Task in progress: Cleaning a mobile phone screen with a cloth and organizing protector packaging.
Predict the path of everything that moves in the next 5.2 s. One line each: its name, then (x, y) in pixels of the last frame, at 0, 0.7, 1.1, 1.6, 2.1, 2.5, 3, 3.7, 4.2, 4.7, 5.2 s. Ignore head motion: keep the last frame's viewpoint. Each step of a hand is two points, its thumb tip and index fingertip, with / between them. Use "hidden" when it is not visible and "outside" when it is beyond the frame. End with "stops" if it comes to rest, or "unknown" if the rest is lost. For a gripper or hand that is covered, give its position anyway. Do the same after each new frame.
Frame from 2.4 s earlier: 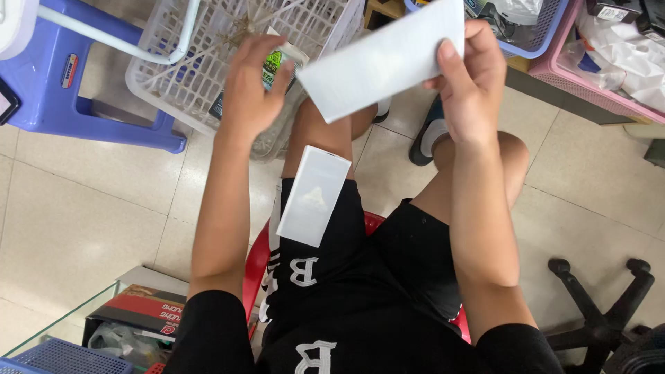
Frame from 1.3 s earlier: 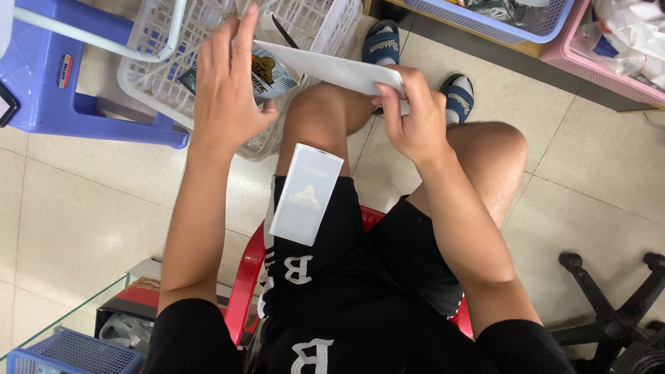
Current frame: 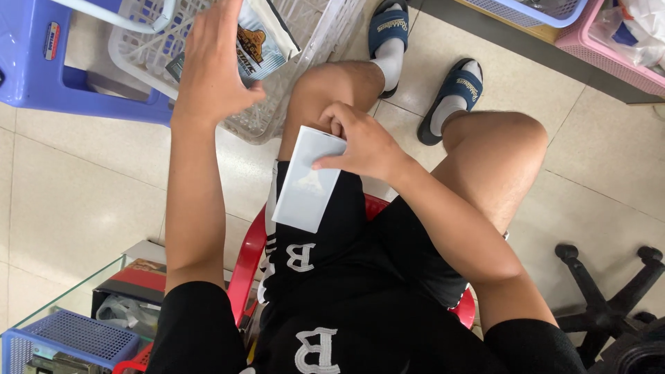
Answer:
anti-static screen protector box: (247, 46) (236, 60) stops
white protector sleeve: (309, 179) (335, 142) (384, 137) (389, 140) (384, 148) (366, 124) (397, 133) (383, 100) (345, 174) (402, 109) (417, 96)
black Super Glass screen protector: hidden hidden (403, 94) (411, 103) (405, 115) (502, 186) (370, 127) (348, 107) (357, 105) (368, 111) (374, 113)
left hand: (258, 83)/outside (302, 83)/(289, 25) (384, 158)/(400, 148) (394, 165)/(404, 152) (388, 176)/(413, 139) (374, 150)/(398, 122) (329, 125)/(388, 138) (311, 98)/(355, 100) (318, 99)/(368, 97) (332, 99)/(389, 123) (333, 107)/(392, 114)
right hand: (317, 169)/(327, 123) (358, 109)/(365, 88) (415, 99)/(423, 93) (414, 110)/(432, 97) (418, 112)/(427, 106) (624, 207)/(619, 192) (396, 75)/(402, 72) (334, 212)/(312, 157) (358, 187)/(331, 124) (418, 52)/(424, 51) (398, 100)/(407, 71)

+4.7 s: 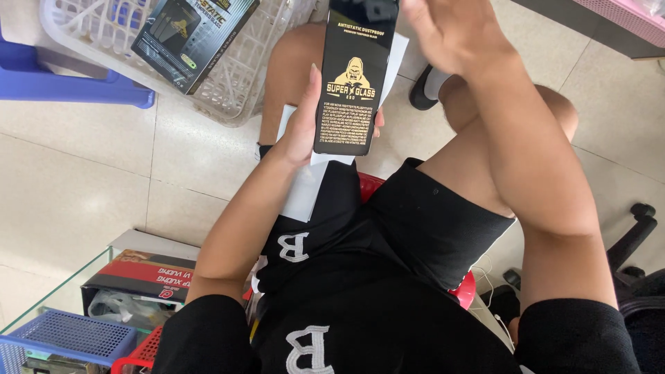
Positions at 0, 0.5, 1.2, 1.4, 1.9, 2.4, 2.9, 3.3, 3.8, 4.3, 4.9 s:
anti-static screen protector box: (194, 32) (194, 32) (194, 32) (194, 32) (194, 32) (194, 32) (194, 32) (194, 32) (194, 32) (194, 32) outside
white protector sleeve: (390, 73) (405, 57) (360, 109) (364, 113) (375, 131) (369, 138) (355, 167) (315, 199) (314, 173) (319, 144) outside
black Super Glass screen protector: (352, 78) (359, 80) (503, 29) (522, 82) (470, 62) (401, 95) (403, 115) (313, 148) (314, 135) hidden hidden
left hand: (310, 66)/(376, 91) (310, 76)/(379, 80) (353, 111)/(359, 113) (367, 125)/(368, 118) (372, 133)/(372, 124) (366, 131)/(366, 122) (340, 191)/(358, 142) (306, 209)/(381, 177) (321, 179)/(356, 157) (324, 169)/(352, 128) (232, 43)/outside
right hand: (406, 3)/(413, 3) (385, 62)/(394, 26) (526, 34)/outside (608, 81)/(651, 70) (517, 62)/(631, 3) (429, 95)/(476, 64) (440, 104)/(512, 70) (374, 160)/(363, 93) (327, 161)/(324, 110) (332, 148)/(316, 106) outside

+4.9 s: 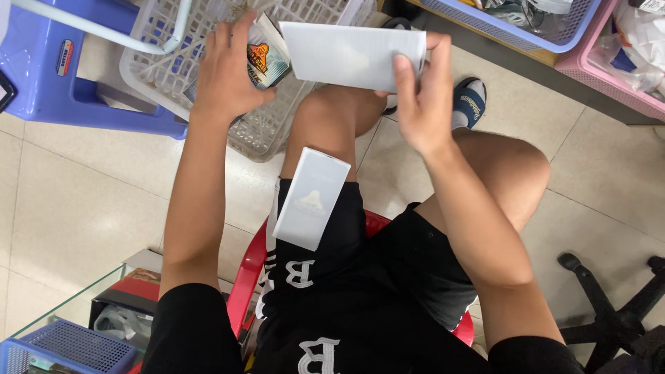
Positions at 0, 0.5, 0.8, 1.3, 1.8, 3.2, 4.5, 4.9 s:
anti-static screen protector box: (260, 57) (254, 65) (282, 90) (286, 87) (275, 71) (267, 77) stops
white protector sleeve: (353, 56) (347, 78) (354, 82) hidden hidden hidden hidden hidden
white protector sleeve: (312, 198) (312, 198) (312, 198) (311, 199) (335, 172) (404, 157) (354, 181) (350, 186)
black Super Glass screen protector: hidden hidden hidden hidden hidden (420, 137) (366, 106) (365, 112)
left hand: (271, 92)/(252, 15) (270, 95)/(246, 18) (296, 108)/(303, 53) (309, 122)/(275, 50) (285, 100)/(267, 35) (404, 189)/(421, 158) (329, 105)/(377, 107) (329, 111)/(374, 106)
right hand: (399, 56)/(407, 47) (399, 86)/(421, 76) (393, 84)/(417, 60) (336, 180)/(349, 134) (343, 142)/(348, 131) (433, 134)/(437, 128) (364, 205)/(343, 168) (361, 210)/(334, 172)

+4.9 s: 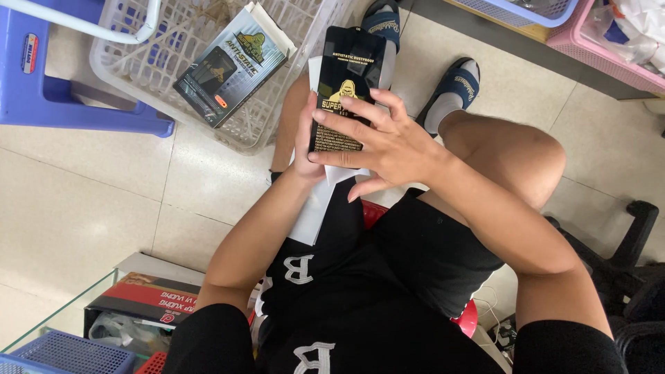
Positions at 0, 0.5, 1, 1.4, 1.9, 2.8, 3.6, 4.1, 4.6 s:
anti-static screen protector box: (235, 65) (235, 65) (235, 65) (235, 65) (235, 65) (235, 65) (235, 65) (254, 56) (250, 53)
white protector sleeve: (335, 175) (355, 184) (342, 97) (376, 136) (386, 146) (392, 151) (385, 151) (396, 70) (347, 46)
black Super Glass screen protector: (346, 96) (362, 111) (373, 115) (425, 129) (496, 80) (448, 90) hidden hidden hidden
left hand: (309, 96)/(356, 89) (330, 101)/(380, 113) (338, 107)/(391, 121) (381, 134)/(391, 124) (382, 146)/(383, 132) (383, 142)/(386, 133) (376, 128)/(384, 120) (271, 87)/(260, 22) (265, 86)/(237, 5)
right hand: (347, 199)/(317, 161) (379, 144)/(350, 86) (403, 81)/(383, 38) (426, 120)/(426, 95) (542, 81)/(624, 6) (458, 76)/(506, 35) (400, 142)/(397, 107) (449, 68)/(465, 60) (404, 70)/(422, 62)

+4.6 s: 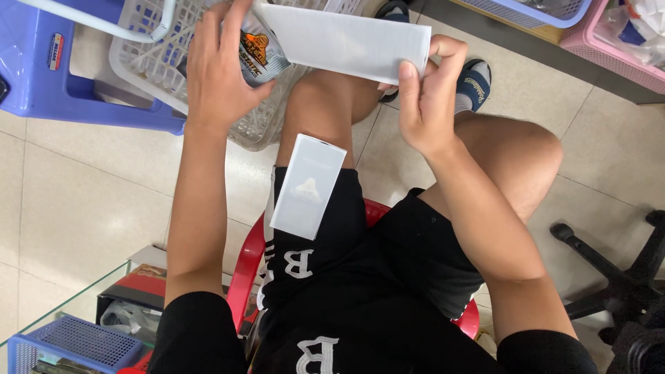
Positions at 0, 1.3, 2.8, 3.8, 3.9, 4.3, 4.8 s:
anti-static screen protector box: (255, 50) (281, 53) (247, 64) stops
white protector sleeve: (309, 187) (309, 181) (383, 137) (352, 88) (342, 78) (308, 68) (329, 79)
black Super Glass screen protector: hidden hidden hidden (373, 111) (370, 108) (348, 94) (361, 106)
left hand: (270, 83)/(243, 4) (294, 89)/(275, 4) (384, 155)/(405, 138) (341, 99)/(395, 107) (335, 93)/(390, 109) (316, 81)/(370, 79) (332, 92)/(371, 97)
right hand: (404, 67)/(421, 59) (314, 174)/(329, 107) (413, 116)/(408, 111) (398, 54)/(393, 48) (391, 66)/(401, 31) (358, 200)/(326, 161) (381, 151)/(348, 98)

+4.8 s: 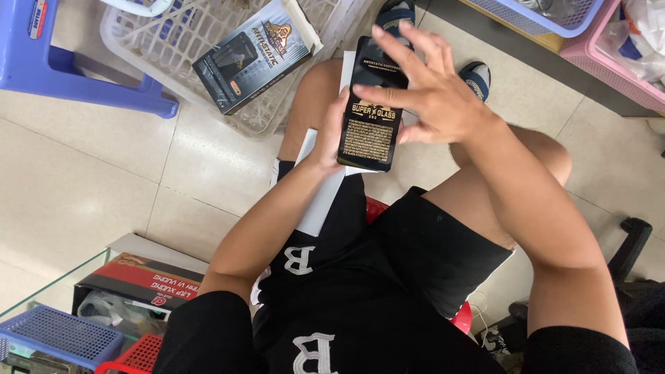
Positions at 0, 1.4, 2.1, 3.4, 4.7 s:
white protector sleeve: (347, 75) (402, 139) (400, 143) (388, 149) (412, 125)
black Super Glass screen protector: (374, 104) (524, 80) (501, 85) (417, 89) hidden
left hand: (345, 88)/(382, 96) (404, 140)/(405, 99) (402, 137)/(401, 89) (385, 129)/(386, 110) (378, 145)/(412, 102)
right hand: (394, 150)/(364, 95) (607, 72)/(628, 46) (552, 68)/(575, 53) (412, 123)/(437, 57) (427, 120)/(434, 69)

